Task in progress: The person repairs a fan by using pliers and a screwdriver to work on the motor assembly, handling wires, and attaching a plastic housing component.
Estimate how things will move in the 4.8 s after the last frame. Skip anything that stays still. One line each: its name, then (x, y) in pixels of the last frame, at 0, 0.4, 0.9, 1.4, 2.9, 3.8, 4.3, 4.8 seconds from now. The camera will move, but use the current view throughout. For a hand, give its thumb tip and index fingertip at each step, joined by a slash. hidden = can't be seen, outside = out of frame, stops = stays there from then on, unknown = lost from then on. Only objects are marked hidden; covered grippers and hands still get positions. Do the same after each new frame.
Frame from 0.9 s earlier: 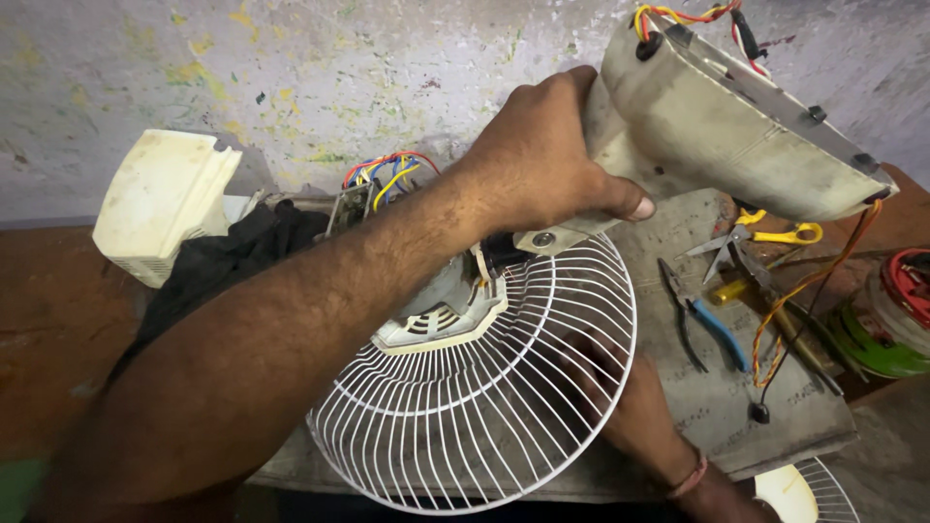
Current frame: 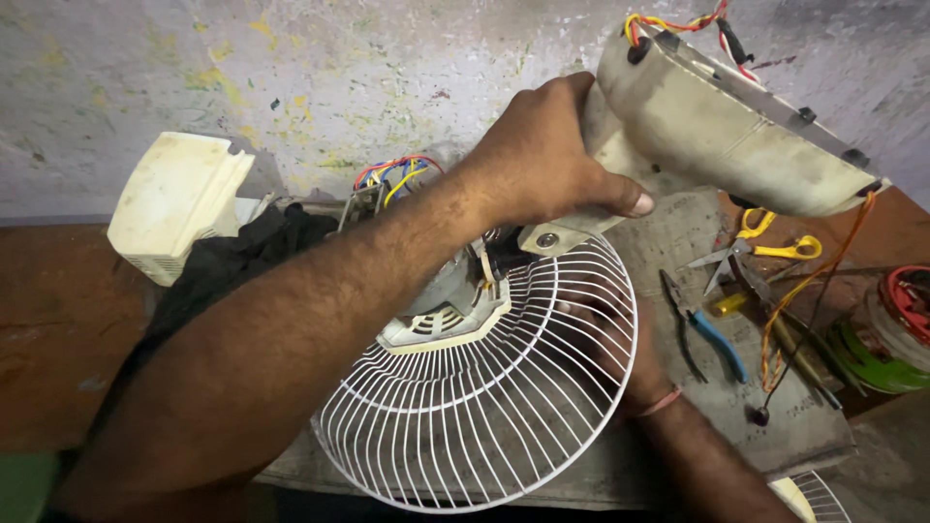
white fan with wire grille, exposed motor and plastic base: (516, 276) (515, 303) (519, 300) (522, 300) (518, 312) (525, 313) (526, 316) (523, 293)
left hand: (637, 209)/(609, 109) (653, 264)/(621, 170) (547, 273)/(547, 235) (494, 238)/(496, 215) (573, 446)/(571, 362) (589, 477)/(569, 341) (589, 364)/(565, 259) (578, 265)/(571, 187)
right hand: (565, 309)/(563, 297) (551, 318)/(531, 310) (556, 336)/(550, 307) (553, 347)/(543, 318) (528, 365)/(516, 345) (527, 369)/(519, 336) (533, 367)/(517, 332) (542, 334)/(527, 307)

